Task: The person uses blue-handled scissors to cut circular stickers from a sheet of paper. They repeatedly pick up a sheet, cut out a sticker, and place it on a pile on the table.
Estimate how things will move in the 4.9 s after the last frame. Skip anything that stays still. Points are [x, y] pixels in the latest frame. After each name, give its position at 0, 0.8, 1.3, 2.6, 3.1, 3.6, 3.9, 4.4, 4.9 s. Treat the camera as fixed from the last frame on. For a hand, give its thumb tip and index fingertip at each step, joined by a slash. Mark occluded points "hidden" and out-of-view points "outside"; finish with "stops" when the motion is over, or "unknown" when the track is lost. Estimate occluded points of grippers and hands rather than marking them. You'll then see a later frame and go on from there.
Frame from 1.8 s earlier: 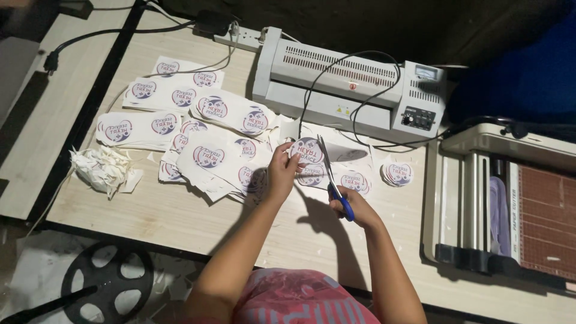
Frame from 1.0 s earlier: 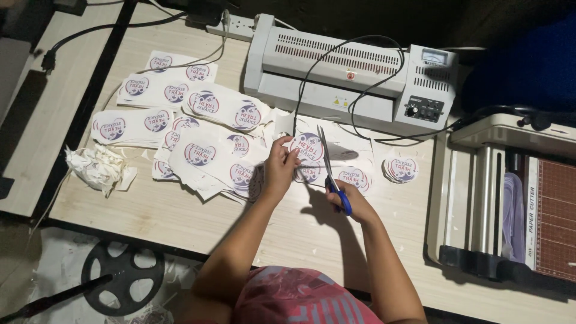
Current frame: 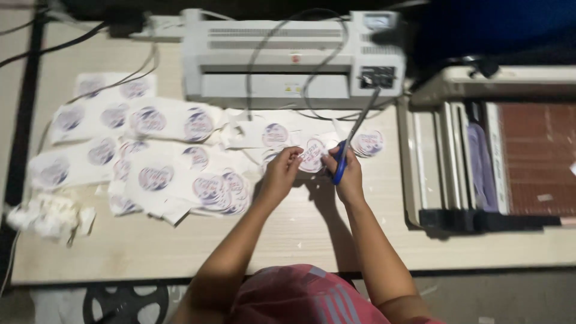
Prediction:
blue-handled scissors: [347, 146] [396, 127] [400, 129] [309, 125] [311, 151] [262, 177] [261, 176] [268, 171] [272, 170]
round Heart Service sticker: [312, 155] [373, 140] [363, 140] stops
Heart Service sticker on white paper: [275, 136] [275, 136] [275, 136] [259, 133] [243, 130] [247, 129] [248, 129] [246, 128] [258, 129]
left hand: [300, 159]/[300, 150] [378, 147]/[377, 133] [352, 144]/[353, 135] [255, 147]/[252, 141] [237, 144]/[239, 144] [239, 147]/[240, 142] [241, 147]/[242, 142] [233, 142]/[238, 142] [246, 144]/[248, 147]
right hand: [325, 156]/[331, 154] [393, 146]/[398, 138] [394, 144]/[398, 136] [288, 140]/[295, 134] [291, 169]/[296, 160] [269, 209]/[257, 190] [265, 207]/[255, 194] [261, 197]/[266, 188] [269, 194]/[270, 186]

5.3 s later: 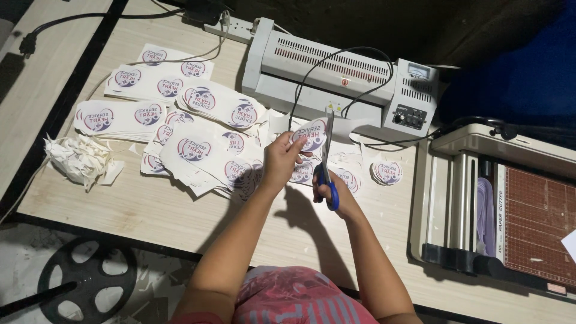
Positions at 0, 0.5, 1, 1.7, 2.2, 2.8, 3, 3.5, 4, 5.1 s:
blue-handled scissors: [325, 168] [327, 171] [325, 173] [321, 179] [321, 181] [320, 182] [318, 178] [319, 175] [390, 176] [417, 182]
Heart Service sticker on white paper: [310, 137] [307, 135] [302, 138] [295, 138] [294, 140] [301, 148] [303, 152] [305, 153] [357, 173] [394, 187]
left hand: [304, 141]/[306, 141] [300, 136]/[301, 136] [296, 134]/[295, 131] [285, 125]/[287, 119] [286, 127]/[287, 120] [294, 133]/[297, 126] [298, 136]/[301, 129] [302, 141]/[302, 130] [350, 173]/[344, 169] [397, 188]/[403, 176]
right hand: [320, 188]/[315, 182] [317, 189]/[320, 186] [320, 193]/[319, 189] [315, 202]/[320, 198] [315, 204]/[321, 200] [319, 202]/[319, 199] [327, 202]/[315, 200] [317, 193]/[314, 196] [370, 176]/[377, 177] [413, 195]/[420, 189]

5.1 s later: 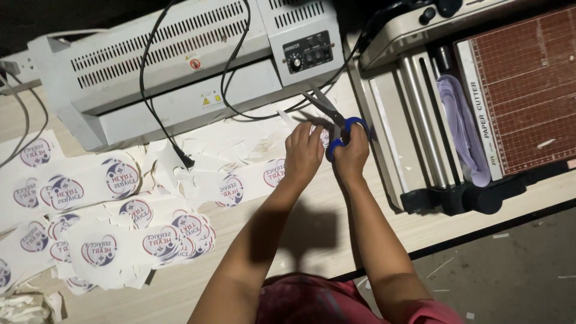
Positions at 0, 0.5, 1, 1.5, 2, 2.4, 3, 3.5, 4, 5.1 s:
blue-handled scissors: [339, 121] [329, 148] [244, 185] [242, 184] [250, 179] [254, 176] [268, 156] [272, 151] [270, 141] [218, 206]
Heart Service sticker on white paper: [320, 137] [289, 146] stops
Heart Service sticker on paper strip: [229, 190] [229, 190] [229, 190] [229, 190] [213, 175] [212, 177] [235, 134] [232, 134] [227, 127] [201, 185]
Heart Service sticker on paper strip: [276, 173] [276, 173] hidden hidden hidden hidden [268, 167] [267, 165] [263, 157] [244, 166]
left hand: [319, 143]/[318, 126] [284, 178]/[277, 161] [226, 202]/[217, 188] [219, 202]/[212, 191] [209, 201]/[198, 187] [208, 201]/[188, 191] [207, 197]/[198, 189] [214, 196]/[199, 188] [214, 193]/[192, 185] [169, 186]/[189, 177]
right hand: [342, 139]/[346, 130] [330, 143]/[338, 135] [258, 191]/[250, 176] [257, 188]/[250, 175] [263, 182]/[253, 169] [259, 179]/[256, 172] [252, 169]/[258, 158] [254, 164]/[263, 159] [250, 154]/[261, 151] [223, 194]/[219, 192]

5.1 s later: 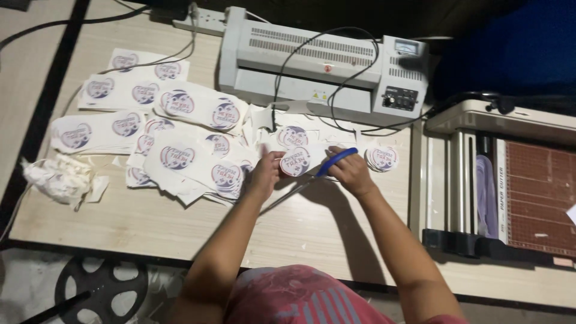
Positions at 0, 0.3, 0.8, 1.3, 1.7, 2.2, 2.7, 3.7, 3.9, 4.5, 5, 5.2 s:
blue-handled scissors: [320, 173] [331, 160] [300, 177] [302, 172] [308, 172] [314, 166] [316, 167] [317, 164] [317, 164] [310, 166] stops
Heart Service sticker on paper strip: [294, 161] [282, 148] [285, 144] [287, 143] [289, 135] [294, 133] [288, 133] [292, 126] stops
Heart Service sticker on paper strip: [337, 160] [313, 131] [318, 89] [319, 84] [330, 88] [348, 106] [344, 130] hidden hidden hidden hidden hidden
left hand: [273, 150]/[286, 152] [278, 149]/[275, 150] [276, 142]/[277, 142] [279, 142]/[280, 140] [281, 135]/[281, 133] [287, 128]/[289, 129] [281, 124]/[282, 125] [284, 132]/[285, 131] [279, 128]/[282, 128] stops
right hand: [328, 166]/[327, 163] [334, 159]/[339, 153] [312, 196]/[288, 192] [312, 193]/[291, 190] [309, 187]/[302, 189] [317, 181]/[307, 181] [311, 185]/[312, 183] [313, 179]/[314, 181] [314, 182]/[312, 181] [315, 183]/[303, 180] [312, 180]/[303, 181] [313, 183]/[307, 184]

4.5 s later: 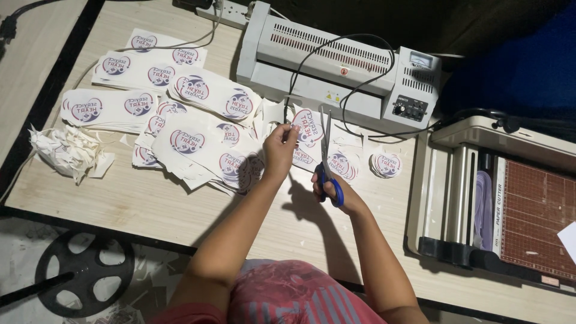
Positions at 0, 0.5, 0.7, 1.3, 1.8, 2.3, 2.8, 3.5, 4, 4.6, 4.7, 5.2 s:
blue-handled scissors: [324, 167] [324, 166] [325, 166] [328, 170] [327, 171] [324, 172] [331, 177] [416, 180] [412, 170] [365, 168] [356, 157] [350, 149]
Heart Service sticker on paper strip: [308, 128] [308, 128] [306, 127] [305, 133] [306, 133] [316, 142] [315, 148] [398, 168] stops
left hand: [298, 128]/[299, 131] [300, 129]/[300, 131] [296, 127]/[298, 130] [296, 127]/[296, 128] [299, 130]/[298, 132] [307, 138]/[306, 139] [307, 144]/[306, 146] [380, 178]/[375, 174] [390, 191]/[396, 177] [331, 146]/[326, 129] [332, 146]/[324, 127] [313, 141]/[317, 134]
right hand: [329, 184]/[314, 181] [326, 181]/[313, 183] [327, 184]/[317, 186] [333, 192]/[324, 189] [330, 190]/[322, 192] [336, 189]/[313, 194] [331, 193]/[325, 196] [398, 177]/[403, 178] [408, 183]/[412, 179] [363, 174]/[361, 174] [352, 166]/[353, 161] [340, 155]/[345, 158]

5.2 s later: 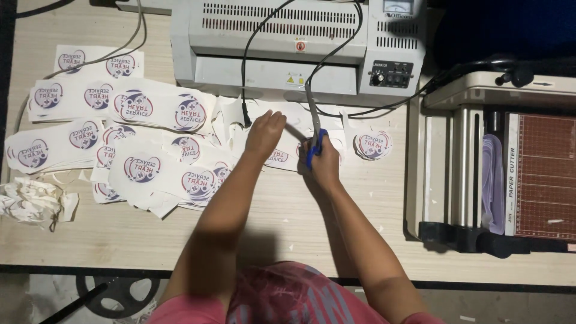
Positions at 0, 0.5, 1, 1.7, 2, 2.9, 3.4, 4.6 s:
blue-handled scissors: [317, 133] [318, 132] [330, 132] [283, 184] [268, 182] [280, 176] [285, 173] [293, 168]
Heart Service sticker on paper strip: [275, 121] [284, 114] [285, 119] [247, 117] [250, 128] [265, 132] [271, 136] [271, 131]
left hand: [279, 125]/[282, 116] [280, 124]/[279, 120] [282, 133]/[283, 133] [239, 129]/[241, 134] [243, 138]/[246, 144] [264, 144]/[264, 153] [281, 153]/[281, 151] [261, 142]/[260, 139]
right hand: [305, 142]/[313, 144] [305, 141]/[312, 144] [306, 141]/[311, 137] [289, 213]/[274, 190] [277, 216]/[260, 200] [287, 212]/[269, 192] [291, 202]/[267, 190] [294, 198]/[286, 184]

